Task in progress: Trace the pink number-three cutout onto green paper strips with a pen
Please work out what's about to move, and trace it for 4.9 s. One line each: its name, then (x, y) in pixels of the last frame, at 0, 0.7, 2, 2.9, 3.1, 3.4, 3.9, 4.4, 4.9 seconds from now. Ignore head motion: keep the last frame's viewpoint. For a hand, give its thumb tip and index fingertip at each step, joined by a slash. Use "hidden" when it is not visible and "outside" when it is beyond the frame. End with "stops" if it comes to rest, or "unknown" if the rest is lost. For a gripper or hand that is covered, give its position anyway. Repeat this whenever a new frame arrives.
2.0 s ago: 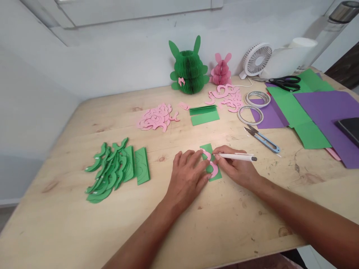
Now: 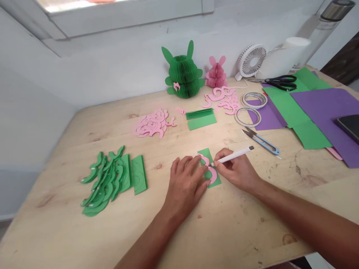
white pen: (232, 156) (233, 156) (232, 157) (233, 157) (233, 157) (233, 157) (235, 159) (234, 163) (236, 157)

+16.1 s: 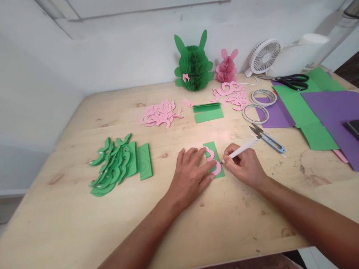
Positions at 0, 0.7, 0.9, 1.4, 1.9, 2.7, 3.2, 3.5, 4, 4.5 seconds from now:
white pen: (241, 150) (242, 154) (242, 155) (242, 156) (246, 148) (251, 165) (244, 170) stops
right hand: (226, 159)/(227, 163) (222, 156)/(219, 157) (223, 157)/(221, 158) (223, 158)/(220, 158) (226, 152)/(223, 155) (227, 169)/(228, 172) (221, 175)/(223, 178) stops

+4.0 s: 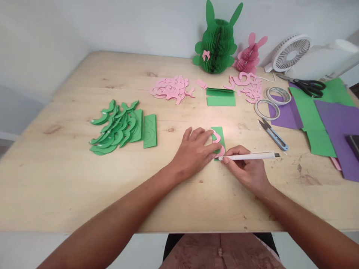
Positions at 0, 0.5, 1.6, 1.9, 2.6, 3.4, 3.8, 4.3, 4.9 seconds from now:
white pen: (247, 157) (247, 157) (249, 158) (250, 158) (252, 158) (254, 156) (254, 155) (255, 156) (246, 161)
right hand: (224, 158)/(225, 161) (224, 158)/(224, 161) (228, 160)/(227, 162) (228, 160)/(228, 162) (231, 159)/(232, 162) (232, 158)/(233, 160) (232, 157)/(233, 160) (233, 156)/(234, 159) (225, 161)/(222, 161)

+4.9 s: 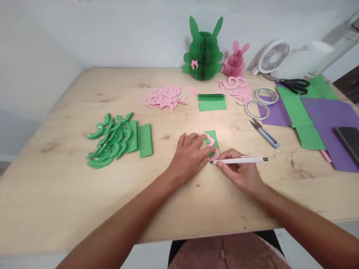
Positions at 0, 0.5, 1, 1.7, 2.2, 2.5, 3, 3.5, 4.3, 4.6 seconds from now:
white pen: (239, 161) (238, 161) (240, 159) (243, 158) (245, 156) (246, 155) (247, 155) (250, 156) (246, 166) (249, 158)
right hand: (219, 163)/(217, 163) (219, 163)/(216, 163) (220, 162)/(220, 163) (224, 161)/(225, 163) (225, 159)/(227, 162) (226, 159)/(227, 161) (226, 158)/(228, 160) (228, 155)/(226, 155) (226, 157)/(218, 153) (227, 156)/(223, 155)

